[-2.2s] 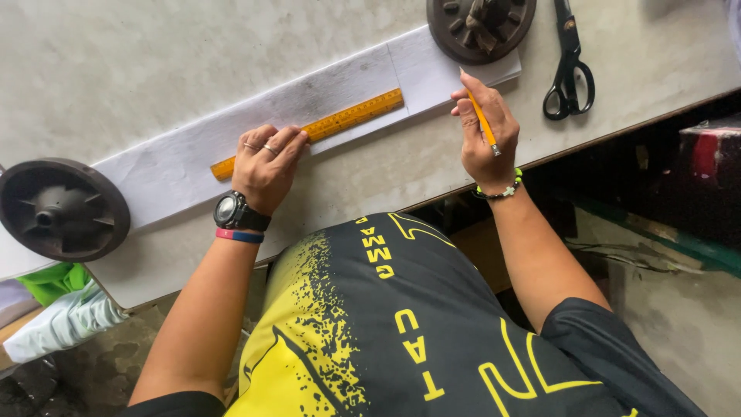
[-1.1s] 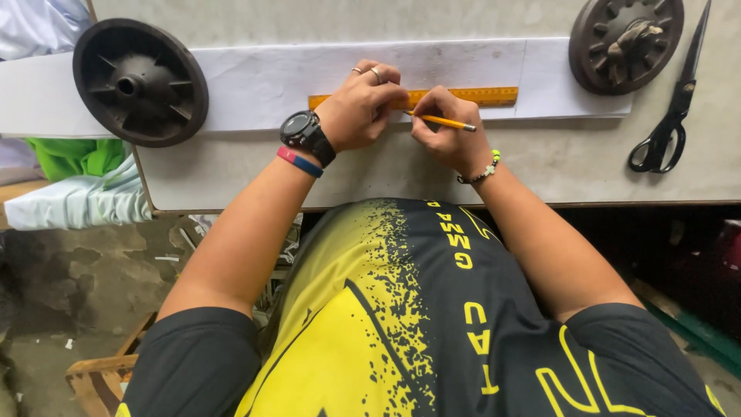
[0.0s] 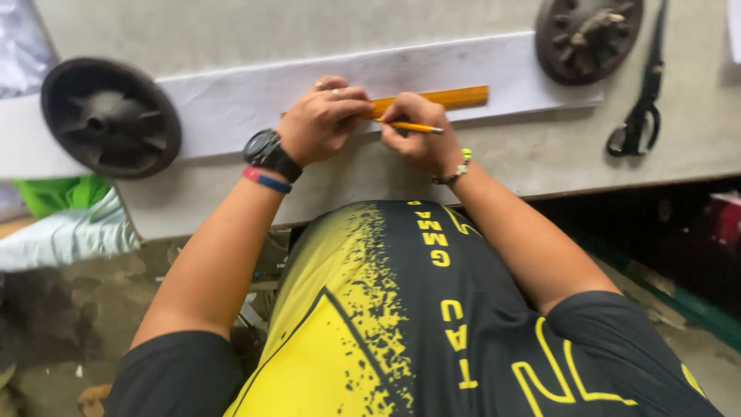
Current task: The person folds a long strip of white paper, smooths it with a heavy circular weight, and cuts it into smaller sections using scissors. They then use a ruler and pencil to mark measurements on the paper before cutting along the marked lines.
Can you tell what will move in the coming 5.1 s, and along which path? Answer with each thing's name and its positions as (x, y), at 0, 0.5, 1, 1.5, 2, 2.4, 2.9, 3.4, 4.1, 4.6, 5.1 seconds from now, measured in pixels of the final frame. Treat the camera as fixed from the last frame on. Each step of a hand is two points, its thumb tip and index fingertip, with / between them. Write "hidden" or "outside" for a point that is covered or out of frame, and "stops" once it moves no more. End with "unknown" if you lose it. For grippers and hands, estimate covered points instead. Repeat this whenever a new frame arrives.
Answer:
orange ruler: (386, 108) (384, 109) (384, 108) (384, 108) (382, 78) (383, 65) (382, 65) (381, 65) (381, 66) (344, 26) (356, 88)
yellow pencil: (411, 126) (407, 125) (407, 127) (406, 128) (413, 94) (411, 77) (409, 79) (406, 78) (405, 75) (437, 90) (479, 109)
left hand: (365, 117)/(371, 114) (360, 112)/(372, 112) (362, 113)/(374, 111) (362, 112)/(373, 110) (357, 81)/(370, 85) (356, 72)/(372, 69) (353, 73)/(371, 70) (353, 71)/(368, 70) (355, 70)/(369, 70) (317, 52)/(324, 44) (365, 144)/(361, 79)
right hand: (384, 124)/(387, 119) (386, 123)/(391, 125) (388, 125)/(392, 127) (388, 125)/(392, 127) (383, 96)/(390, 90) (381, 77)/(390, 74) stops

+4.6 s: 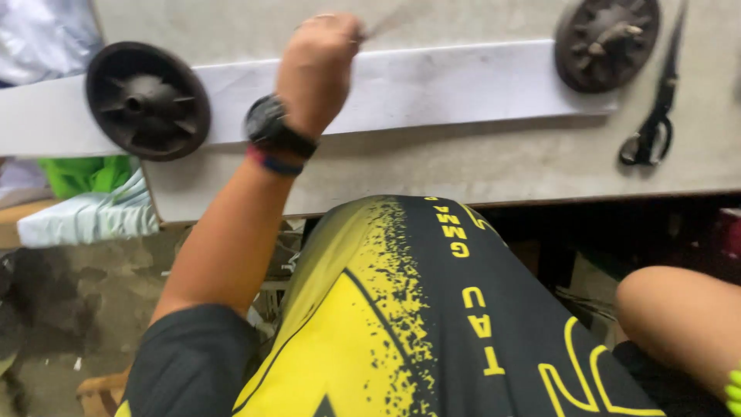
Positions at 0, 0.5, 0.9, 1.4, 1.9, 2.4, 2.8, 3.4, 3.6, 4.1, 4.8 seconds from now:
orange ruler: (376, 29) (381, 90) (385, 92) (385, 88) (385, 89) (386, 88) (386, 90) (373, 51) (396, 63) (350, 133) (364, 117)
yellow pencil: (460, 92) (500, 110) (541, 128) (426, 91) (420, 82) (412, 82) (413, 137) (540, 186) (525, 178) (459, 158) (430, 104)
left hand: (349, 52)/(356, 45) (385, 143)/(386, 81) (390, 146)/(387, 70) (388, 144)/(388, 68) (389, 143)/(388, 67) (388, 142)/(387, 67) (389, 142)/(388, 68) (380, 127)/(353, 117) (372, 125)/(354, 110) (406, 137)/(390, 119) (348, 147)/(343, 119)

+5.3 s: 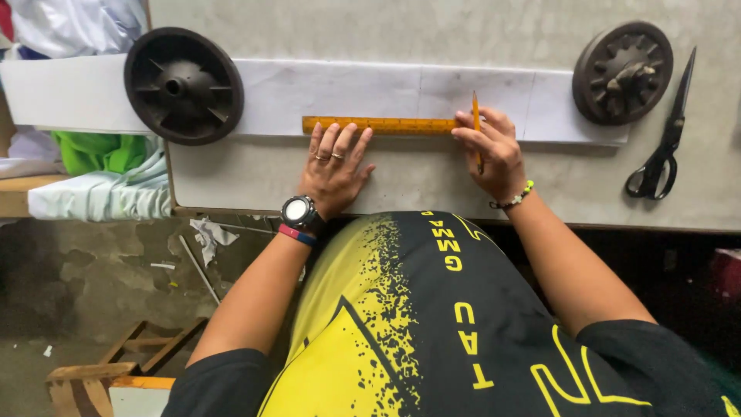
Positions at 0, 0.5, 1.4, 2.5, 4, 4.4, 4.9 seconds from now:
orange ruler: (394, 126) (396, 125) (395, 125) (385, 130) (394, 86) stops
yellow pencil: (477, 130) (478, 131) (477, 99) (294, 97) (470, 88) (468, 83) (321, 55)
left hand: (374, 163)/(371, 131) (373, 160)/(373, 127) (372, 160)/(371, 129) (375, 166)/(367, 135) (376, 129)/(374, 91) (376, 129)/(373, 90) (379, 127)/(361, 102)
right hand: (462, 137)/(452, 134) (459, 134)/(453, 132) (463, 107)/(450, 85) (286, 111)/(298, 110) (449, 90)/(449, 93) (451, 86)/(447, 88) (307, 70)/(307, 64)

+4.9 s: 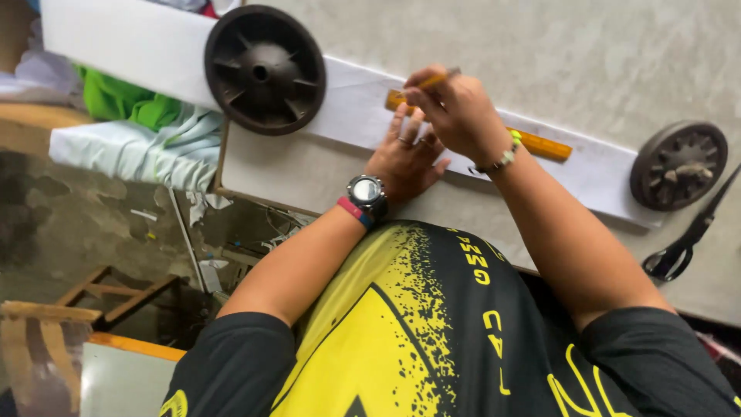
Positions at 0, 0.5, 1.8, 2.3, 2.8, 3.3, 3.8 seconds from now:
orange ruler: (477, 126) (480, 125) (390, 116) (391, 115) (390, 114) (390, 114) (388, 121)
yellow pencil: (432, 81) (403, 68) (413, 108) stops
left hand: (451, 158)/(445, 130) (451, 158)/(448, 137) (365, 186)/(374, 161) (367, 185)/(376, 162) (366, 187)/(374, 162) (366, 187)/(374, 162) (407, 159)/(398, 126)
right hand: (413, 92)/(413, 86) (388, 83)/(394, 83) (399, 117)/(396, 111) (399, 119)/(397, 113) (398, 117)/(398, 112) (397, 119)/(398, 118) (398, 118)/(398, 120)

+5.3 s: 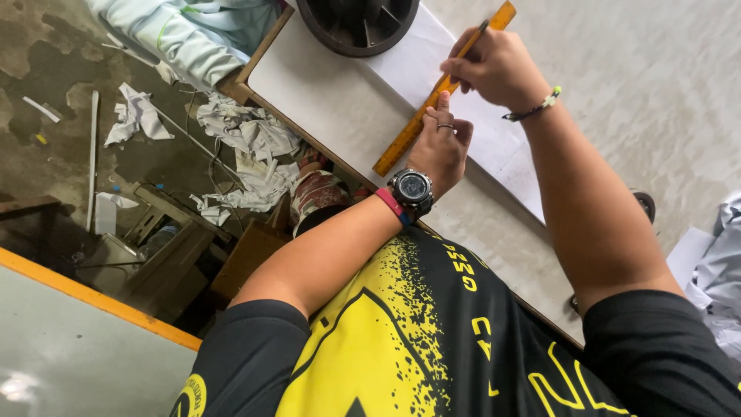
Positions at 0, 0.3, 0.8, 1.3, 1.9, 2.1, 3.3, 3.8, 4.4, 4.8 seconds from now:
orange ruler: (443, 90) (448, 85) (464, 24) outside outside stops
yellow pencil: (468, 45) outside (596, 122) outside outside outside outside stops
round metal weight with rope knot: (644, 206) (644, 206) (644, 206) (644, 206) (644, 206) (644, 206) (640, 230) (643, 229) (634, 223) (622, 219)
left hand: (448, 137)/(452, 129) (450, 137)/(452, 126) (416, 107)/(417, 79) outside outside outside (554, 194)/(576, 165) (554, 218)/(586, 176) (568, 206)/(597, 179) (573, 196)/(591, 175)
right hand: (440, 66)/(452, 70) (522, 1)/(514, 11) (599, 123)/(600, 108) outside (523, 157)/(540, 138) (551, 244)/(563, 238) (614, 223)/(639, 229) (668, 233)/(664, 235) (632, 218)/(645, 219) (634, 217)/(642, 223)

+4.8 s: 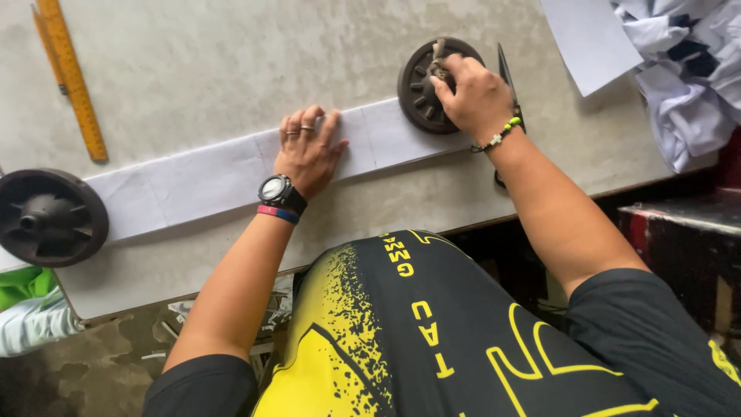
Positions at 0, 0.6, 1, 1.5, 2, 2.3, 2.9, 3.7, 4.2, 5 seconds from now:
round metal weight with rope knot: (441, 85) (442, 85) (442, 83) (443, 80) (480, 109) stops
black scissors: (513, 107) (519, 116) (545, 99) (545, 99) (545, 99) (542, 100) (525, 178) (406, 226) (396, 221) (397, 218)
left hand: (345, 139)/(334, 112) (348, 141)/(331, 113) (348, 141)/(330, 112) (347, 139)/(331, 110) (347, 140)/(332, 109) (346, 141)/(334, 111) (343, 141)/(344, 122) (320, 139)/(345, 123) (325, 132)/(344, 118) (318, 134)/(344, 118)
right hand: (437, 78)/(453, 72) (513, 120)/(532, 109) (436, 82)/(470, 86) (460, 58)/(451, 70) (498, 85)/(488, 102) (535, 123)/(544, 119) (512, 225)/(509, 221) (428, 273)/(422, 271) (398, 267)/(406, 266) (403, 264)/(405, 265)

